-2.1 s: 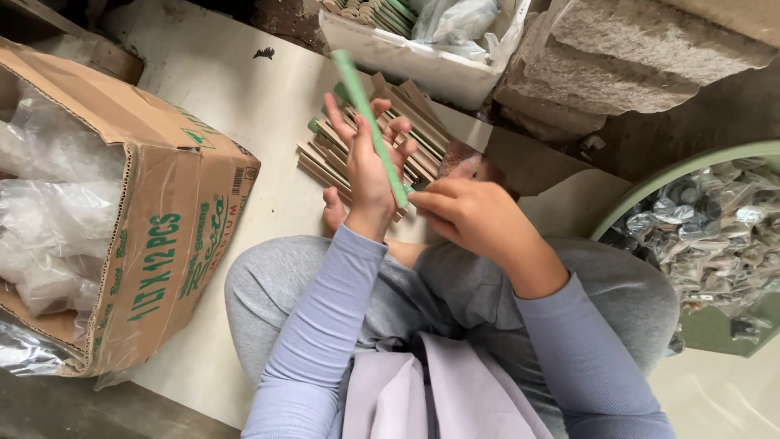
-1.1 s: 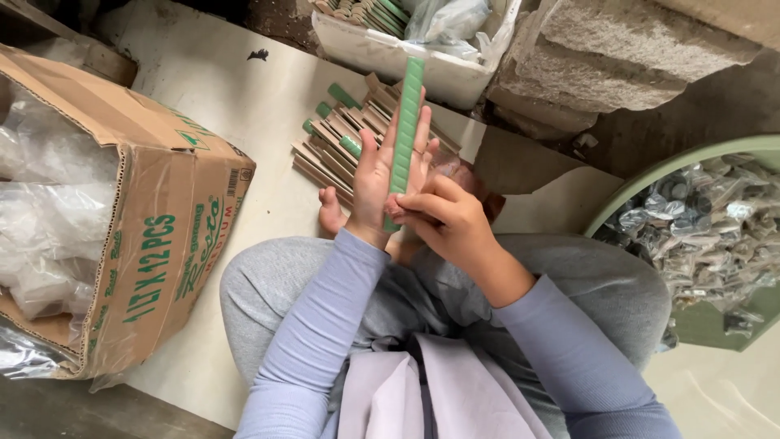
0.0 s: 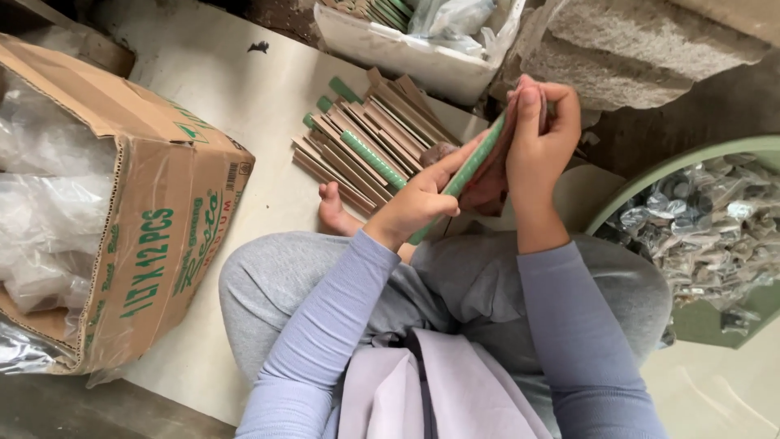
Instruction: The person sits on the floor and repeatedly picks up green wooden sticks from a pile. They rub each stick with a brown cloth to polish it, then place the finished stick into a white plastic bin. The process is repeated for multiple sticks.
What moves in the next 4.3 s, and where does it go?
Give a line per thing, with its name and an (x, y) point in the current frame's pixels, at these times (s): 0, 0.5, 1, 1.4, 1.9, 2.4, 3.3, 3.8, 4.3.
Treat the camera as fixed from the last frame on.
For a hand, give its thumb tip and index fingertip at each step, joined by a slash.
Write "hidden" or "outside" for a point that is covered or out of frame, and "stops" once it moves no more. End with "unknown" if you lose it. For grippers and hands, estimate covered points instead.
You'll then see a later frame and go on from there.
reddish-brown cloth: (487, 171) (472, 173) (467, 180) (488, 168) (442, 202) (451, 188) (460, 185) (530, 133) (512, 123)
green wooden stick: (466, 171) (463, 153) (456, 153) (458, 164) (420, 144) (435, 146) (392, 105) outside outside
left hand: (456, 211)/(494, 133) (442, 193)/(472, 127) (438, 193)/(469, 130) (451, 213)/(475, 122) (418, 168)/(422, 95) (397, 135)/(440, 102) (356, 101)/(343, 73) outside outside
right hand: (531, 94)/(525, 102) (463, 126)/(475, 123) (457, 133)/(468, 127) (516, 110)/(524, 104) (420, 176)/(429, 173) (422, 157)/(437, 144) (469, 162)/(458, 134) (597, 74)/(600, 62) (564, 76)/(559, 67)

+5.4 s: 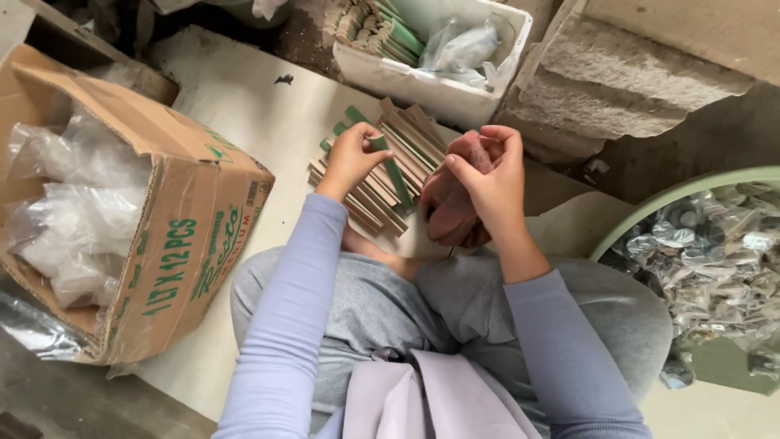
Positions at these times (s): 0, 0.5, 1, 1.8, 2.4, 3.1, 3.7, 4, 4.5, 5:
reddish-brown cloth: (456, 198) (427, 187) (420, 202) (453, 200) (460, 198) (436, 209) (446, 204) (421, 210) (420, 216) (403, 224)
green wooden stick: (392, 171) (409, 169) (434, 164) (418, 153) (425, 156) (433, 168) (377, 160) (339, 192) (402, 225) (388, 213)
left hand: (395, 157)/(381, 141) (403, 162)/(421, 154) (408, 169)/(418, 153) (362, 168)/(386, 146) (367, 179)/(388, 160) (385, 197)/(412, 178) (304, 157)/(317, 145) (295, 151)/(321, 144) (361, 155)/(381, 139) (360, 154)/(389, 133)
right hand: (449, 159)/(485, 129) (414, 175)/(420, 154) (421, 167)/(416, 152) (481, 129)/(485, 117) (486, 130)/(493, 117) (441, 160)/(435, 148) (462, 149)/(446, 143) (373, 247)/(366, 236) (407, 192)/(409, 183) (389, 201)/(393, 189)

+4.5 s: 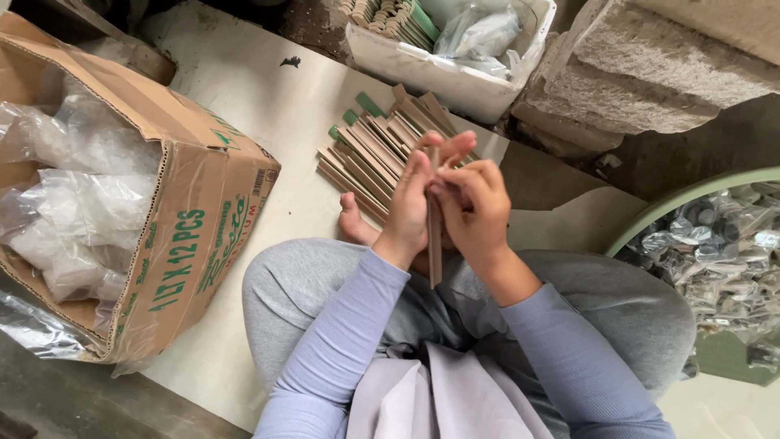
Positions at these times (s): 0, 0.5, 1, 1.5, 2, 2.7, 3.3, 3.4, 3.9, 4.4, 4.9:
reddish-brown cloth: (451, 207) (433, 216) (447, 204) (485, 197) (444, 203) (495, 177) (485, 161) (484, 165) (472, 172) (482, 166) (485, 162)
green wooden stick: (434, 217) (421, 204) (365, 181) (450, 233) (342, 178) (448, 34) outside outside hidden hidden hidden
left hand: (390, 142)/(411, 126) (390, 141)/(421, 119) (302, 122)/(318, 113) (408, 151)/(437, 132) (255, 136)/(263, 127) (391, 21)/(362, 6) outside outside (420, 17)/(427, 4) (402, 37)/(408, 41) (379, 17)/(390, 27)
right hand: (436, 182)/(441, 173) (417, 192)/(424, 179) (419, 248)/(413, 239) (469, 173)/(477, 161) (408, 234)/(414, 211) (519, 128)/(509, 130) (486, 143)/(477, 144) (483, 148)/(475, 148) (469, 154)/(463, 151) stops

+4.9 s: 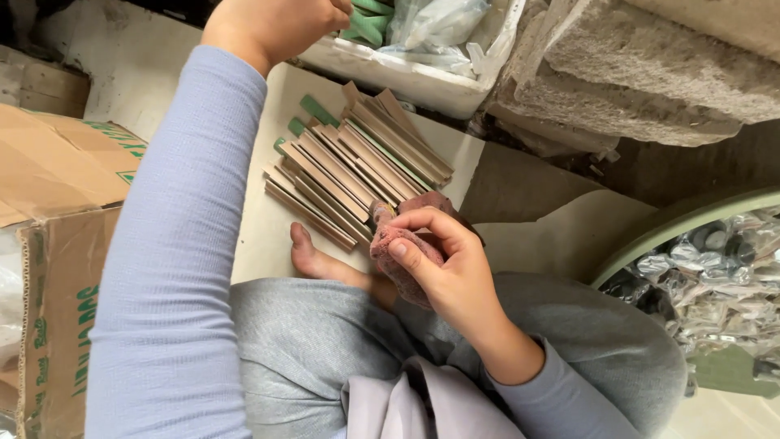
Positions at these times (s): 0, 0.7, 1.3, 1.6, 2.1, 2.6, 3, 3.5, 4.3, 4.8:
reddish-brown cloth: (408, 250) (409, 246) (429, 247) (432, 248) (437, 245) (440, 254) (429, 250) (435, 253) (393, 265) (369, 299)
green wooden stick: hidden hidden hidden hidden hidden hidden hidden hidden (333, 179) (294, 258)
left hand: (292, 22)/(308, 34) (360, 50)/(351, 48) (367, 34)/(351, 40) (357, 39)/(349, 41) outside (330, 12)/(331, 10) (352, 10)/(336, 15) (322, 114)/(306, 118) (335, 157)/(310, 148) (300, 254)/(304, 210)
right hand: (393, 243)/(390, 231) (389, 241)/(387, 229) (388, 246)/(384, 237) (388, 249)/(384, 240) (385, 249)/(382, 243) (385, 256)/(382, 249) (377, 252)/(375, 248) (452, 200)/(443, 194) (399, 223)/(404, 201) (371, 265)/(374, 253)

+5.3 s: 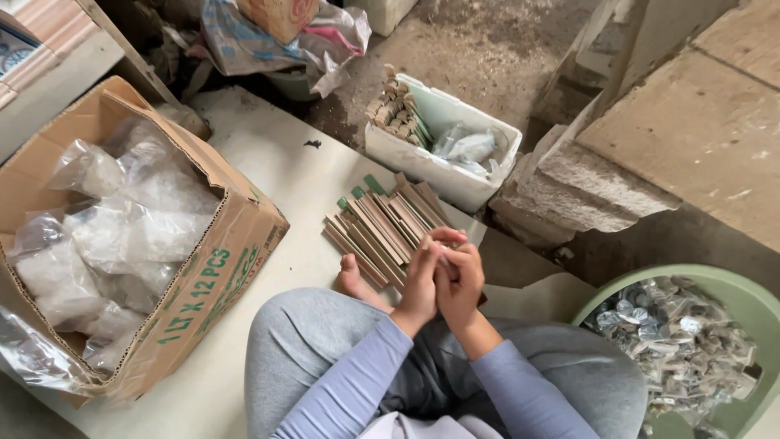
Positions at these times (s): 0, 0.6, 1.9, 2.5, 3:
reddish-brown cloth: (448, 271) (475, 275) (444, 277) (444, 284) (472, 269)
green wooden stick: (435, 248) (419, 236) (387, 233) (396, 241) (397, 207)
left hand: (381, 221)/(405, 217) (391, 224)/(424, 226) (337, 209)/(366, 178) (357, 196)/(397, 192) (410, 217)/(411, 222)
right hand: (436, 254)/(440, 251) (424, 249)/(424, 246) (416, 252)/(424, 235) (420, 245)/(415, 279) (424, 266)/(431, 232)

